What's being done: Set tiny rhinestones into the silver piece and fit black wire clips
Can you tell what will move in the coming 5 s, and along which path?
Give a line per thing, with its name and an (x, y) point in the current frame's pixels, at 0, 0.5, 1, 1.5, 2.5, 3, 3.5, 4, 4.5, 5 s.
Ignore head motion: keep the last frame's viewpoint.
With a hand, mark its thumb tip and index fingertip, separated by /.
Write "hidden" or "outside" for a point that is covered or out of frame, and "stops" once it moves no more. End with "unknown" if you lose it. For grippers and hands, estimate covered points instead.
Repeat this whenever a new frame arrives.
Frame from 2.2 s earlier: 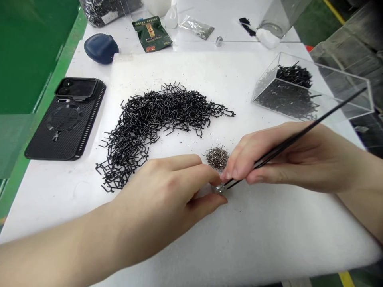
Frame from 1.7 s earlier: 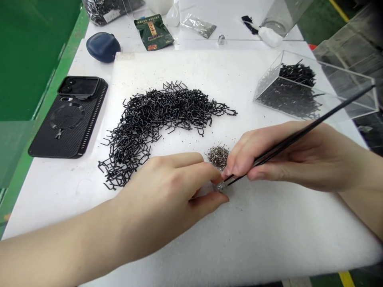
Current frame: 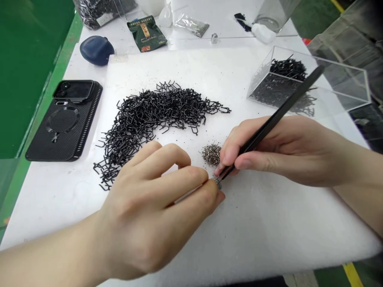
black tweezers: (271, 124) (278, 124) (278, 125) (281, 126) (280, 124) (280, 125) (281, 124) (279, 124) (276, 127) (280, 123)
left hand: (203, 185)/(201, 197) (235, 195)/(222, 177) (215, 187)/(213, 187) (216, 187)/(215, 185) (217, 189)/(209, 186) (217, 190)/(209, 187) (234, 195)/(216, 179) (216, 188)/(210, 185) (215, 188)/(207, 187) (226, 189)/(214, 182)
right hand: (228, 164)/(227, 168) (231, 167)/(231, 171) (232, 170)/(233, 174) (234, 172)/(234, 177) (230, 171)/(232, 176) (231, 169)/(232, 175) (230, 171)/(232, 176) (230, 170)/(231, 175) (233, 175)/(207, 158) (233, 169)/(235, 176)

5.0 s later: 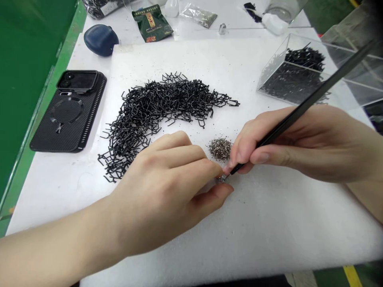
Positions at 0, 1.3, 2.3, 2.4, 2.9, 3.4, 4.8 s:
black tweezers: (300, 110) (331, 88) hidden hidden (329, 107) (311, 128) hidden
left hand: (235, 183)/(221, 176) (215, 180)/(237, 172) (220, 176)/(225, 177) (221, 175)/(224, 178) (221, 179)/(222, 181) (224, 178)/(217, 180) (219, 181)/(220, 184)
right hand: (244, 161)/(246, 168) (267, 142)/(262, 142) (275, 112)/(280, 112) (288, 106)/(291, 106) (249, 166)/(252, 168) (253, 174)/(250, 171) (277, 139)/(288, 135)

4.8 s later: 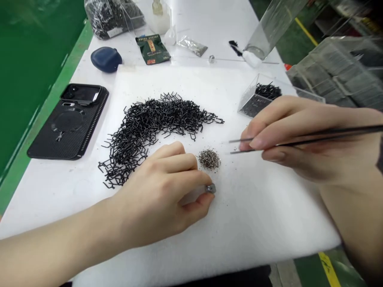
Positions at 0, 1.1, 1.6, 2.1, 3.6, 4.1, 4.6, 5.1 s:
black tweezers: (317, 137) (276, 187) stops
small silver metal piece: (211, 189) (207, 194) (206, 194) (194, 158) (195, 138) (195, 139) (195, 142) (197, 145)
black wire clip: hidden hidden (225, 102) (218, 124) (209, 137) (211, 139) (212, 146) (216, 150)
left hand: (207, 186)/(209, 189) (208, 198)/(209, 193) (204, 203)/(212, 196) (206, 176)/(203, 161) (204, 151)/(201, 131) (201, 154)/(201, 134) (206, 156)/(201, 134) (210, 161)/(205, 136)
right hand: (246, 153)/(251, 151) (190, 138)/(187, 140) (227, 92)/(235, 97) (215, 132)/(220, 127) (211, 145)/(243, 127) (215, 144)/(239, 132) (213, 148)/(231, 141) (215, 154)/(232, 149)

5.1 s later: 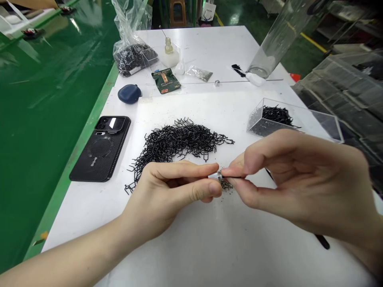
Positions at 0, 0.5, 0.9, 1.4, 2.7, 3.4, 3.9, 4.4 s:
small silver metal piece: (215, 175) (216, 175) (216, 174) (215, 174) hidden (228, 226) stops
black wire clip: (232, 177) (232, 177) (233, 174) (233, 174) (244, 156) (245, 162) (245, 164) (246, 173)
left hand: (228, 188)/(222, 167) (223, 191)/(222, 170) (223, 191)/(220, 168) (219, 188)/(221, 167) (237, 236)/(239, 239) (212, 212)/(229, 160) (199, 208)/(232, 167) (198, 199)/(240, 183)
right hand: (231, 179)/(247, 179) (232, 180)/(249, 182) (230, 175)/(250, 175) (231, 176)/(250, 172) (232, 164)/(261, 151) (236, 168)/(266, 164) (237, 167)/(263, 165) (240, 176)/(260, 180)

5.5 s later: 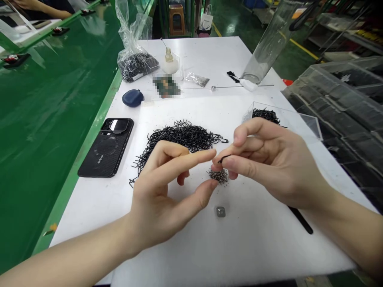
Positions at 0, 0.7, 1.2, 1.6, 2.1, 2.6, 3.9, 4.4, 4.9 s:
black tweezers: (295, 212) (295, 212) (295, 212) (295, 212) (295, 212) hidden (288, 137) stops
small silver metal piece: (221, 211) (221, 211) (221, 211) (221, 211) (225, 209) (220, 209) hidden hidden (222, 201)
black wire clip: (224, 159) (215, 170) (215, 164) (280, 97) hidden hidden hidden hidden hidden
left hand: (209, 183)/(224, 156) (210, 177)/(213, 166) (211, 173)/(210, 153) (218, 208)/(234, 204) (217, 203)/(228, 207) (221, 209)/(227, 205) unknown
right hand: (217, 165)/(238, 151) (214, 188)/(224, 154) (213, 170)/(223, 152) (281, 97)/(281, 95) (280, 146)/(275, 142) (296, 140)/(305, 143) (248, 161)/(256, 158) stops

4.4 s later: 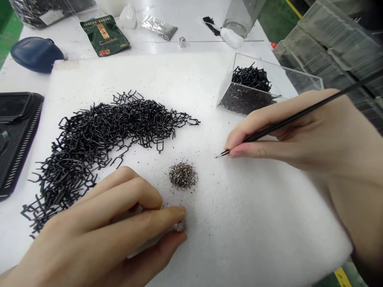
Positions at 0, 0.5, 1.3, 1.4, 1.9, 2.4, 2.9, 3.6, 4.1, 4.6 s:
black tweezers: (297, 116) (298, 116) (257, 193) (259, 193) (265, 190) (266, 188) hidden (309, 101) (307, 102) hidden
right hand: (221, 159)/(230, 151) (220, 157)/(230, 154) (196, 243)/(202, 235) (199, 242)/(204, 233) (201, 244)/(203, 233) (202, 245)/(205, 235) (219, 170)/(217, 149) (225, 156)/(230, 152) (223, 154)/(227, 152) (225, 158)/(237, 158)

